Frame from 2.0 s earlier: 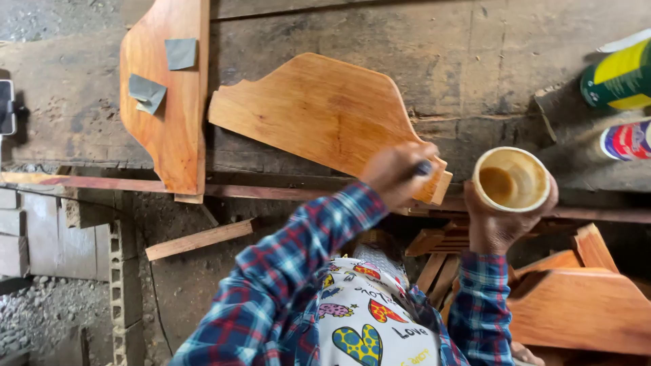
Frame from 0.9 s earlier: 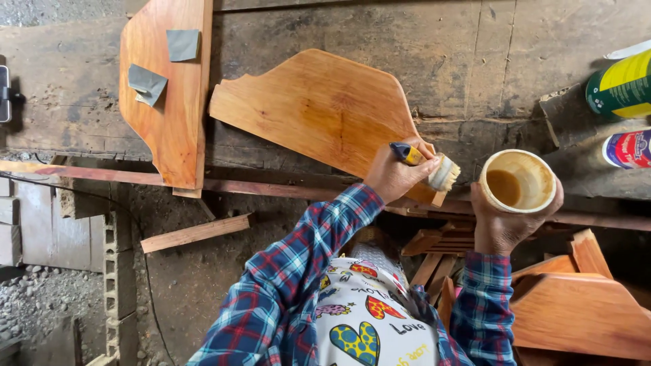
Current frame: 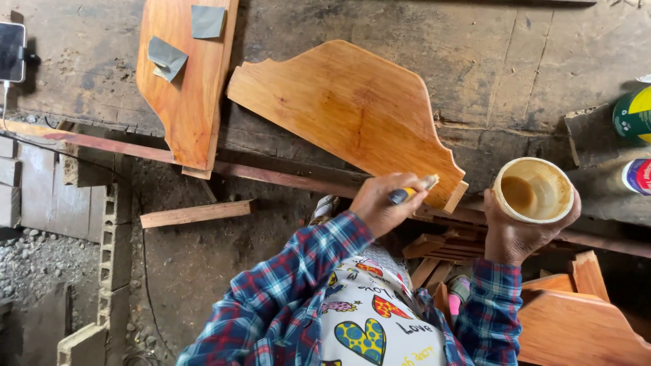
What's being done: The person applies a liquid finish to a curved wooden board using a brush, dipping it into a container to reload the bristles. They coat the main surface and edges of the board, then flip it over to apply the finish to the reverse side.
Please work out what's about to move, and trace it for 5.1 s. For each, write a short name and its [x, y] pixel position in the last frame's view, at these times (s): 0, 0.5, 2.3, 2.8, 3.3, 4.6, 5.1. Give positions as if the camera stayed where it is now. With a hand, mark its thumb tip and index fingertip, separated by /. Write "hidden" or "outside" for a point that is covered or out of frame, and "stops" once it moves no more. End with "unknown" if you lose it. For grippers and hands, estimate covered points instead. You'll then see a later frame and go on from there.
paintbrush with yellow and dark blue handle: [414, 190] [287, 131] [351, 99] [310, 66] [425, 107] [279, 44] [408, 130]
white plastic cup of wood finish: [533, 192] [544, 204] [521, 198] [510, 190] [504, 182] [499, 186] [499, 188]
left hand: [420, 191]/[424, 186] [304, 125]/[302, 138] [350, 94]/[336, 95] [317, 66]/[316, 62] [438, 109]/[430, 113] [288, 39]/[285, 47] [420, 137]/[416, 133]
right hand: [492, 189]/[569, 189] [502, 201]/[582, 206] [483, 195]/[553, 195] [473, 188]/[541, 184] [466, 182]/[534, 176] [461, 185]/[529, 180] [462, 187]/[528, 183]

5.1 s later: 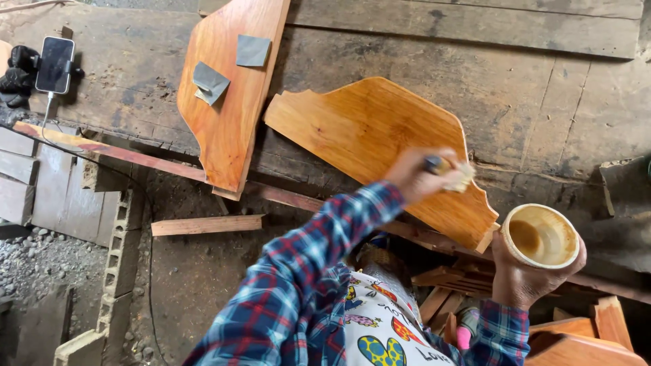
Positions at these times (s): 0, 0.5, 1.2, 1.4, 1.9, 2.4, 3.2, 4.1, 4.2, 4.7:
paintbrush with yellow and dark blue handle: [447, 170] [282, 104] [272, 109] [286, 122] [304, 99] [330, 164] [256, 142] [269, 114] [261, 105] [425, 221]
white plastic cup of wood finish: [540, 237] [538, 237] [516, 231] [506, 229] [481, 222] [479, 230] [476, 222] [491, 235] [495, 239] [561, 289]
left hand: [458, 178]/[455, 174] [293, 100]/[290, 103] [284, 110]/[280, 112] [302, 126]/[297, 124] [311, 100]/[308, 99] [338, 166]/[340, 167] [265, 140]/[265, 139] [276, 115]/[271, 115] [270, 106]/[266, 109] [432, 216]/[427, 212]
right hand: [499, 230]/[573, 236] [495, 231]/[570, 236] [478, 224]/[546, 230] [469, 223]/[535, 226] [446, 218]/[506, 220] [446, 223]/[506, 229] [445, 217]/[499, 218] [456, 228]/[516, 233] [459, 232]/[522, 239] [510, 273]/[588, 299]

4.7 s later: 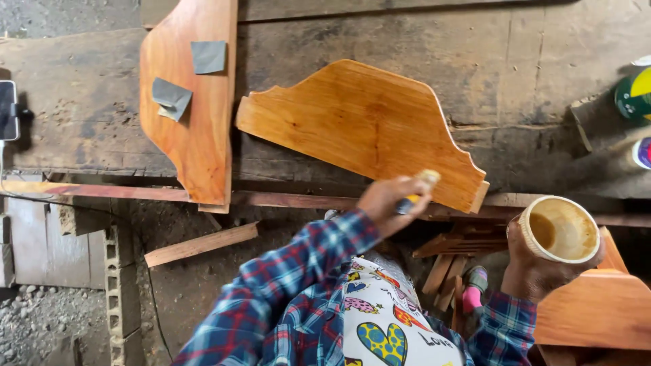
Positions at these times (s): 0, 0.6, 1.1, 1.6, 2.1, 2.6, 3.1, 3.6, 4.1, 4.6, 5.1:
paintbrush with yellow and dark blue handle: [417, 193] [337, 125] [469, 179] [335, 97] [395, 93] [334, 72] [353, 113] [308, 109] [435, 198] [245, 117] [367, 174]
white plastic cup of wood finish: [558, 230] [583, 224] [578, 222] [553, 171] [555, 141] [552, 124] stops
left hand: [423, 187]/[418, 184] [347, 129]/[346, 122] [486, 185]/[483, 180] [345, 95]/[342, 96] [404, 88]/[398, 89] [344, 69]/[340, 71] [362, 110]/[357, 111] [315, 107]/[319, 107] [446, 201]/[444, 193] [248, 110]/[246, 121] [374, 173]/[375, 172]
right hand: [508, 225]/[586, 233] [532, 216]/[622, 221] [528, 213]/[609, 214] [514, 172]/[585, 166] [518, 140]/[584, 135] [513, 129]/[586, 124] [513, 134]/[585, 127] [522, 192]/[544, 186] [490, 202]/[485, 197] [492, 198]/[488, 199] [490, 199]/[484, 203]

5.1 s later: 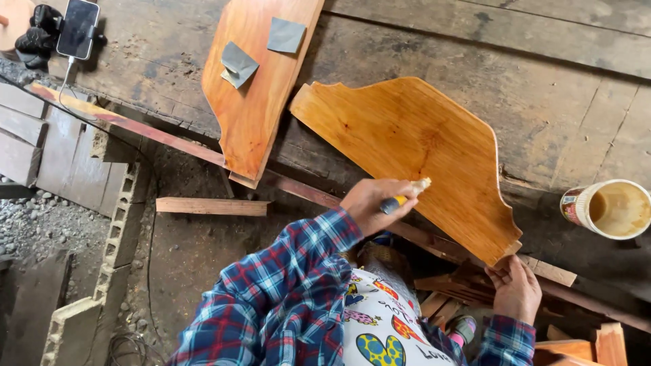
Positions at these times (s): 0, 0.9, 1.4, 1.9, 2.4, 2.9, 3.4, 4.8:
paintbrush with yellow and dark blue handle: [405, 196] [402, 174] [342, 96] [497, 227] [364, 92] [435, 176] [457, 262] [503, 235]
curved wooden board: [413, 160] [416, 161] [411, 153] [411, 152] [410, 153] [409, 151] [398, 172] [394, 172]
left hand: [412, 198]/[413, 197] [410, 179]/[407, 177] [353, 99]/[352, 100] [503, 231]/[503, 228] [375, 91]/[373, 87] [449, 177]/[447, 172] [466, 265]/[466, 258] [513, 243]/[507, 237]
right hand: [514, 257]/[507, 259] [515, 265]/[509, 257] [507, 260]/[501, 255] [509, 262]/[502, 256] [506, 260]/[500, 252] [489, 266]/[493, 260] [483, 288]/[476, 285] [482, 265]/[470, 264]

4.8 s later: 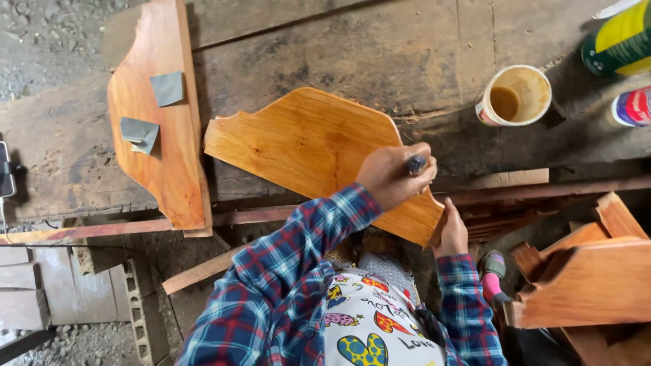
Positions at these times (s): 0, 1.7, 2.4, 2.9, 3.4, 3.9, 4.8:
paintbrush with yellow and dark blue handle: [417, 166] [255, 134] [186, 160] [318, 203] [255, 177] [335, 205] [329, 192]
curved wooden board: [323, 156] [343, 161] [344, 162] [341, 161] [340, 161] [332, 158] [322, 158]
left hand: [430, 168]/[420, 165] [256, 139]/[243, 144] [196, 150]/[194, 158] [324, 208]/[323, 204] [266, 180]/[263, 180] [343, 207]/[341, 199] [340, 191]/[338, 188]
right hand: [445, 199]/[437, 203] [449, 196]/[445, 203] [451, 196]/[447, 206] [448, 195]/[446, 203] [450, 193]/[449, 205] [446, 194]/[443, 204] [457, 224]/[436, 221]

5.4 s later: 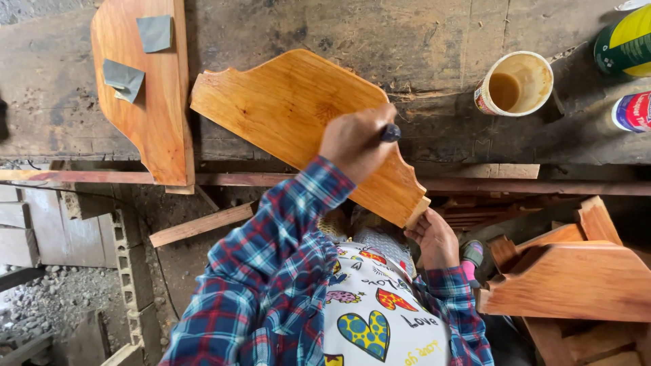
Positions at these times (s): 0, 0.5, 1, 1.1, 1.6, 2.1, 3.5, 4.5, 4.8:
paintbrush with yellow and dark blue handle: [390, 134] [397, 124] [424, 138] [425, 183] [254, 81] [319, 161] [208, 122] [298, 165] [398, 223]
curved wooden board: [311, 126] [312, 126] [312, 129] [313, 129] [325, 133] [337, 135] [343, 133] [317, 129] [316, 129]
left hand: [390, 132]/[387, 131] [408, 119]/[405, 113] [418, 149]/[422, 136] [422, 190]/[420, 184] [264, 75]/[259, 77] [327, 160]/[329, 150] [211, 121]/[214, 124] [296, 178]/[298, 167] [409, 225]/[405, 220]
right hand: [430, 213]/[418, 207] [431, 211]/[422, 208] [430, 208]/[419, 209] [430, 207]/[418, 209] [435, 210]/[425, 208] [428, 214]/[423, 221] [436, 212]/[426, 201] [430, 206]/[421, 200] [427, 208]/[418, 205]

